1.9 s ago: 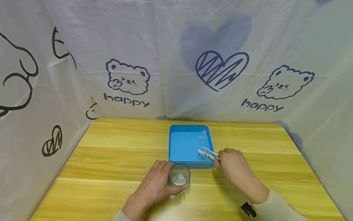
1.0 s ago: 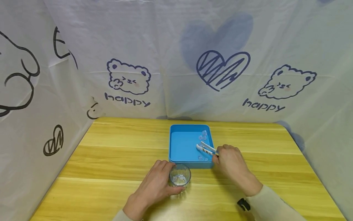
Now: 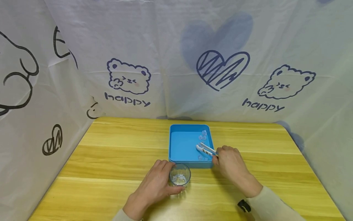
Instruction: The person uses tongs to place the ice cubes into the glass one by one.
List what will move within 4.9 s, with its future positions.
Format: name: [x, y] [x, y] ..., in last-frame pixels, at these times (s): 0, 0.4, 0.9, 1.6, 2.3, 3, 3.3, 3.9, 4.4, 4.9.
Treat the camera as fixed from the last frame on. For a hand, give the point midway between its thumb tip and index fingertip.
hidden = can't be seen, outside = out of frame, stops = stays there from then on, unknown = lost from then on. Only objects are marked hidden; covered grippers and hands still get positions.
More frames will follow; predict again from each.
white-tipped tongs: [210, 152] [211, 152] [211, 152] [209, 154] [203, 165] [200, 178] stops
clear ice cube: [200, 145] [200, 145] [198, 144] [195, 144] [183, 155] [179, 169] [179, 169] [179, 172] hidden hidden
right hand: [214, 156] [215, 156] [215, 157] [214, 158] [209, 170] [205, 180] stops

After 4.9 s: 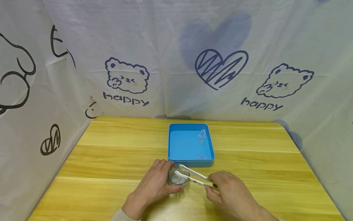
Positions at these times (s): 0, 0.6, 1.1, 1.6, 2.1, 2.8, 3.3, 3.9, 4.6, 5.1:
white-tipped tongs: [199, 179] [214, 155] [218, 149] [217, 152] [212, 154] [211, 154] [210, 155] [211, 155] [212, 152] [212, 151]
clear ice cube: [199, 157] [199, 157] [199, 157] [199, 157] [199, 157] [199, 152] [198, 152] [199, 151] [199, 148] [198, 146]
right hand: [206, 180] [218, 159] [222, 155] [222, 155] [218, 155] [217, 155] [216, 157] [216, 157] [218, 155] [218, 155]

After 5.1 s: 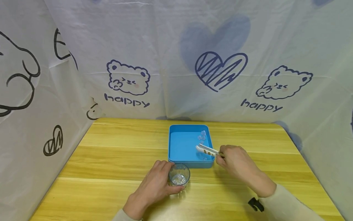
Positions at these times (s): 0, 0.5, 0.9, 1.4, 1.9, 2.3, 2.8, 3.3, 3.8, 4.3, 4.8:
white-tipped tongs: [212, 152] [212, 152] [207, 157] [200, 170] [197, 174] [197, 175] [197, 175] [199, 172] [212, 151] [215, 152] [214, 153]
clear ice cube: [199, 147] [196, 145] [189, 148] [180, 164] [179, 169] [178, 170] hidden hidden hidden hidden hidden
right hand: [218, 155] [216, 155] [213, 160] [205, 172] [204, 177] [203, 177] [202, 177] [204, 174] [218, 154] stops

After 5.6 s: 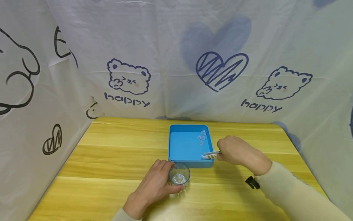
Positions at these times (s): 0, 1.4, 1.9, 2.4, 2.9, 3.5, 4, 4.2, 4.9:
white-tipped tongs: [214, 155] [212, 149] [212, 155] [210, 155] [211, 153] [213, 150] [209, 157] [206, 163] [202, 176]
clear ice cube: [205, 156] [201, 152] [201, 152] [200, 151] [200, 147] [198, 140] [192, 145] [187, 151] [182, 165]
right hand: [219, 153] [216, 152] [217, 157] [215, 158] [216, 157] [216, 153] [213, 161] [211, 167] [207, 178]

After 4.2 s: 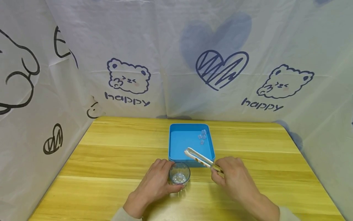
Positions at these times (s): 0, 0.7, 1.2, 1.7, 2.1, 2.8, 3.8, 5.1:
white-tipped tongs: [206, 163] [202, 175] [200, 177] [199, 177] [200, 178] [200, 177] [210, 156] [209, 145]
clear ice cube: [188, 150] [182, 165] [181, 166] [180, 167] hidden hidden hidden hidden
right hand: [211, 166] [207, 177] [206, 179] [205, 180] [205, 180] [205, 180] [214, 160] [214, 151]

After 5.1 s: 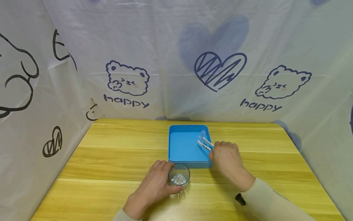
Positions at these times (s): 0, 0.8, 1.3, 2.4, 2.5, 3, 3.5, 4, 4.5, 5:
white-tipped tongs: [208, 146] [207, 149] [207, 148] [208, 151] [207, 151] [205, 156] [202, 165] [201, 173] [199, 178] [200, 179]
clear ice cube: [201, 142] [199, 143] [198, 143] [196, 142] [194, 142] [190, 145] [184, 153] [182, 163] [181, 169] [180, 170]
right hand: [213, 152] [211, 153] [210, 153] [212, 157] [212, 158] [210, 162] [208, 169] [207, 176] [206, 180] [206, 181]

